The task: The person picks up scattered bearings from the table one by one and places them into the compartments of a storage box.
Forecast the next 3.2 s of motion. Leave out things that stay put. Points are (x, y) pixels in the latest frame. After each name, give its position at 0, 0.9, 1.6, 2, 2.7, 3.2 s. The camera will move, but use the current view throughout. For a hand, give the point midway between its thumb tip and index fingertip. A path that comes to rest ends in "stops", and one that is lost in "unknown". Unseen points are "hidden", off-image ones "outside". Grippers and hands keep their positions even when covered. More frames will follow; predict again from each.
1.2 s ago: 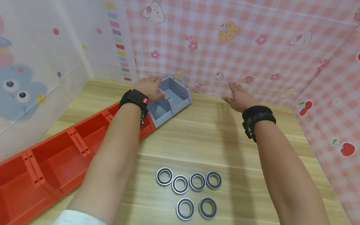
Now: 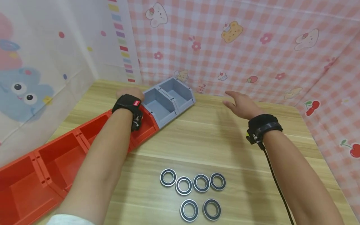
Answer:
red and grey compartment storage box: (121, 128) (126, 128) (137, 123) (143, 121) (152, 122) (163, 124)
left hand: (141, 97) (149, 104) (162, 104) (169, 103) (178, 105) (166, 109)
right hand: (221, 98) (215, 102) (202, 106) (198, 106) (204, 112) (215, 118)

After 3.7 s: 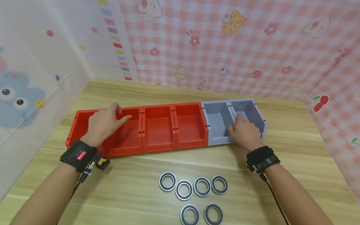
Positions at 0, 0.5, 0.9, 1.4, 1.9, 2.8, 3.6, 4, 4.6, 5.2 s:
red and grey compartment storage box: (174, 127) (184, 130) (188, 131) (191, 131) stops
steel bearing with black seal: (219, 185) (219, 185) (219, 185) (219, 185) (219, 185) (219, 185) (220, 185) (221, 182) (246, 159) (267, 143)
left hand: (126, 117) (122, 121) (128, 117) (134, 113) (135, 113) (157, 124) (165, 123) (166, 131) stops
right hand: (230, 123) (242, 130) (246, 136) (250, 140) (251, 139) (219, 171) (213, 182) (215, 178) (239, 156) (258, 140)

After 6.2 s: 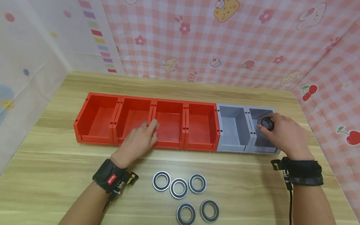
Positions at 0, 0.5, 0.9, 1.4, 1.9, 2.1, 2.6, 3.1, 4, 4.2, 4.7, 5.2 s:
steel bearing with black seal: (267, 124) (261, 126) (259, 126) (258, 127) (258, 127) (258, 127) (257, 127) (257, 127) (257, 132) stops
right hand: (258, 123) (255, 126) (254, 126) (253, 127) (254, 128) (254, 128) (254, 128) (254, 127) (255, 132) (255, 135) (242, 148) (220, 176)

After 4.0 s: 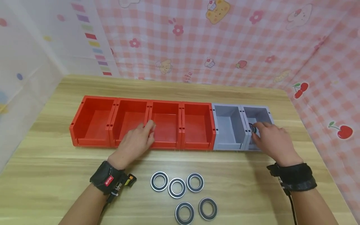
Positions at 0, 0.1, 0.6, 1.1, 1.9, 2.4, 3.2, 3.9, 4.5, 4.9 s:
steel bearing with black seal: (208, 209) (208, 209) (208, 209) (208, 209) (207, 210) (207, 209) (207, 208) (207, 205) (210, 187) (210, 180)
right hand: (250, 130) (250, 133) (237, 145) (217, 174) (200, 207) (199, 211) (198, 209) (199, 206) (202, 189) (202, 182)

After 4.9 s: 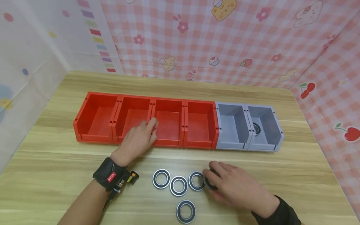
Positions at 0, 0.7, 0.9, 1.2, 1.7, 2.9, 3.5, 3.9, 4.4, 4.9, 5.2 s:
steel bearing with black seal: (212, 179) (215, 166) (217, 161) (220, 156) (225, 145) (232, 128) (229, 127) (226, 127) stops
right hand: (204, 181) (207, 167) (208, 160) (211, 156) (215, 145) (225, 126) (224, 124) (223, 125) (221, 127) stops

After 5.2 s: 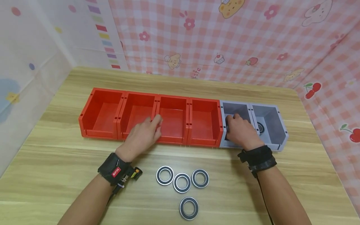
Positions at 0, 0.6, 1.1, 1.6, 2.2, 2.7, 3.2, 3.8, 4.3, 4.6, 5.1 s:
steel bearing with black seal: (200, 179) (200, 179) (200, 179) (200, 179) (200, 179) (200, 179) (199, 178) (199, 178) (199, 177) (199, 175) (201, 160)
right hand: (224, 126) (225, 126) (224, 126) (217, 139) (200, 167) (195, 176) (194, 180) (193, 180) (193, 180) (193, 178) (196, 162)

